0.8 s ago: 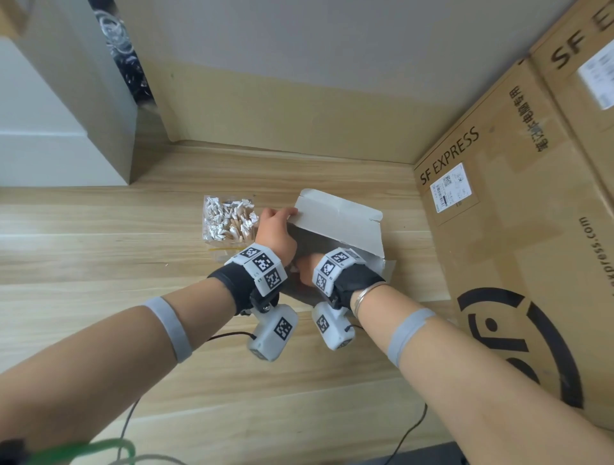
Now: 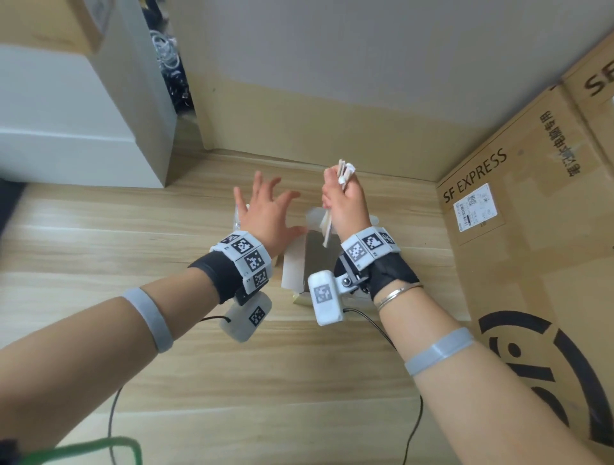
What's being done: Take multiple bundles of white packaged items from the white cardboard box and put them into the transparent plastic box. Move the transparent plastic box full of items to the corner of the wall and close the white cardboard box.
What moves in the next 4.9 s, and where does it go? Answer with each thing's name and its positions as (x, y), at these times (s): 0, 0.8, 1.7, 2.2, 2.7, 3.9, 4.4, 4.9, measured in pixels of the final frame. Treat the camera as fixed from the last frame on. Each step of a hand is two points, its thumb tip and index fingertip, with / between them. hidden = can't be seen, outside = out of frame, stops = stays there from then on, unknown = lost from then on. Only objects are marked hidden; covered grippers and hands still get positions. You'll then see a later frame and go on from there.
white cardboard box: (317, 264) (317, 264) (317, 264) (317, 264) (317, 264) (317, 264) (317, 264) (340, 271)
transparent plastic box: (259, 235) (259, 235) (259, 235) (262, 238) (261, 223) (253, 162) (238, 148) (251, 170)
bundle of white wrapped sticks: (337, 197) (282, 197) (272, 219) hidden hidden hidden hidden hidden
left hand: (304, 226)/(297, 192) (262, 213)/(267, 200) (261, 203)/(258, 192) (271, 219)/(262, 196) (259, 235)/(259, 183) (250, 170)/(250, 124) (279, 170)/(285, 136) (322, 242)/(319, 208)
right hand: (325, 171)/(325, 182) (269, 172)/(275, 200) (270, 218)/(262, 207) (267, 262)/(268, 194) (272, 238)/(268, 183) (257, 175)/(270, 123) (287, 188)/(289, 149) (341, 236)/(338, 207)

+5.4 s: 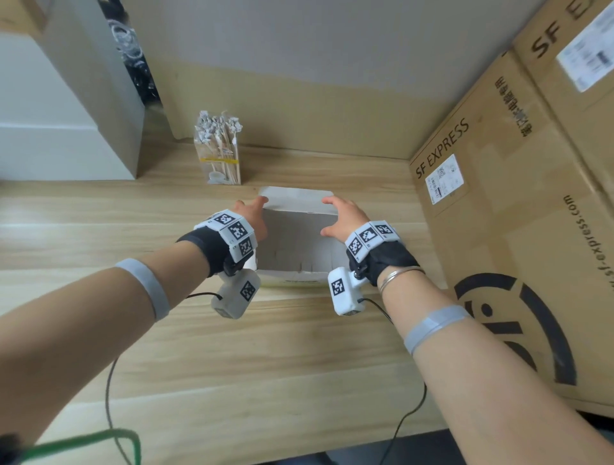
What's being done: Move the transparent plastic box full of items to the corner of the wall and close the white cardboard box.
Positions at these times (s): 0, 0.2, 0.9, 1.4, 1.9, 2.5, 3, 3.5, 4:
white cardboard box: (298, 242) (287, 241) (283, 235) (281, 233) (282, 236) (287, 241) (287, 241) (292, 223) (300, 158)
left hand: (256, 230)/(265, 200) (243, 230)/(251, 203) (249, 212)/(240, 187) (242, 212)/(250, 198) (221, 172)/(236, 192) (280, 262)/(300, 215) (287, 246)/(289, 209) (281, 229)/(275, 193) (283, 157)/(276, 141)
right hand: (323, 232)/(324, 200) (321, 231)/(331, 198) (324, 198)/(336, 188) (326, 197)/(336, 192) (336, 210)/(327, 204) (332, 220)/(325, 216) (311, 232)/(327, 221) (317, 225)/(335, 214) (325, 168)/(339, 161)

